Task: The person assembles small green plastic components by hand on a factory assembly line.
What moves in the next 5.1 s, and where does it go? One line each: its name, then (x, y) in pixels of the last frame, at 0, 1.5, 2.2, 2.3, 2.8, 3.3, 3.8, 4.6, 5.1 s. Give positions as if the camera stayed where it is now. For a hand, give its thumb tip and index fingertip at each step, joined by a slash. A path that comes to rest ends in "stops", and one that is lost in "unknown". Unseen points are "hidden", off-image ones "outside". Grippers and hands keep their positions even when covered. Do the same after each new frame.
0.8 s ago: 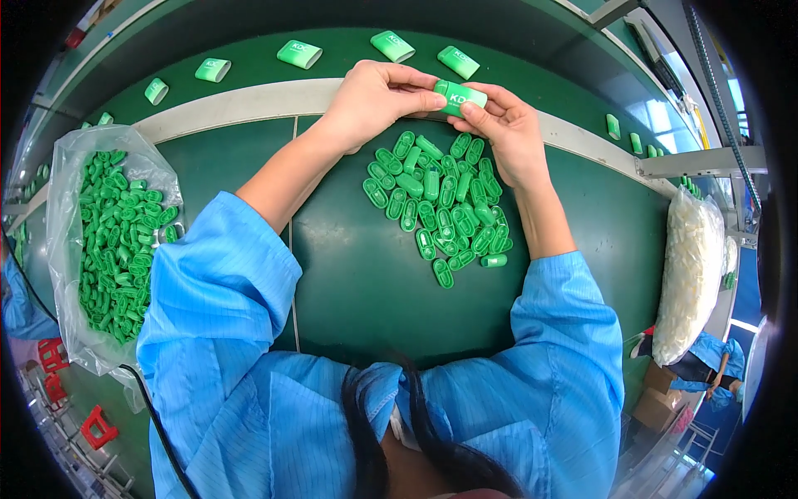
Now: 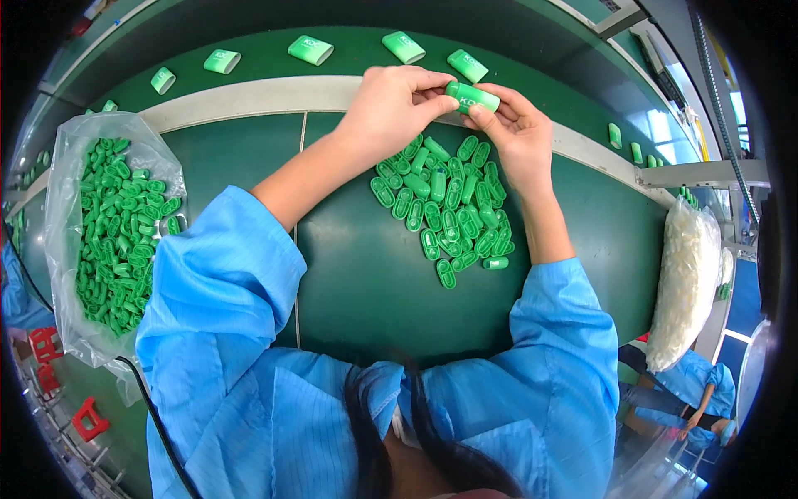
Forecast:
green plastic case with white lettering: (473, 99) (467, 107) (484, 99) (482, 100) (483, 99) (497, 94) (547, 84) stops
left hand: (448, 105)/(445, 85) (450, 120)/(446, 103) (459, 113)/(460, 81) (456, 114)/(458, 82) (454, 114)/(460, 83) (466, 131)/(462, 79) (479, 136)/(476, 119) (478, 147)/(471, 139) (440, 181)/(438, 149)
right hand: (473, 110)/(473, 88) (465, 118)/(460, 97) (493, 106)/(497, 85) (494, 106)/(498, 89) (499, 105)/(504, 91) (505, 104)/(511, 90) (563, 77)/(571, 73) (500, 149)/(481, 129) (526, 156)/(513, 144)

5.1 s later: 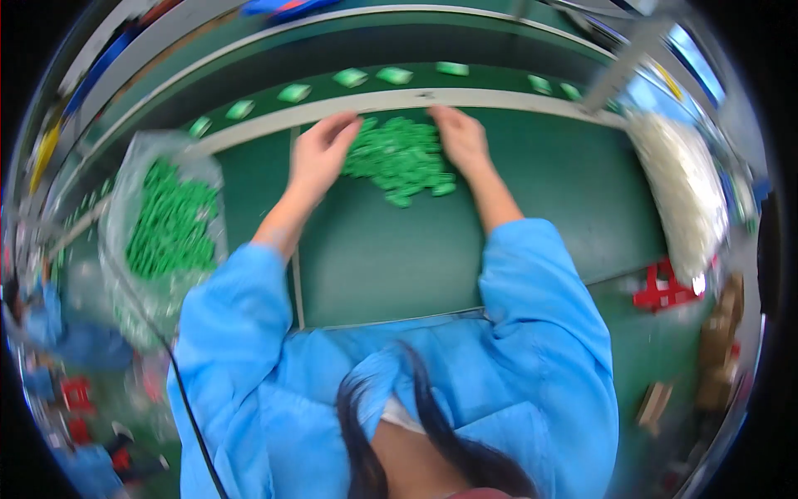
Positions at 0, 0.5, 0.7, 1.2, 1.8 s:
left hand: (356, 127)/(357, 117) outside outside outside (298, 298)/(294, 273)
right hand: (437, 112)/(432, 113) (416, 113)/(415, 111) (416, 111)/(414, 112) (424, 118)/(424, 117) (440, 108)/(435, 106)

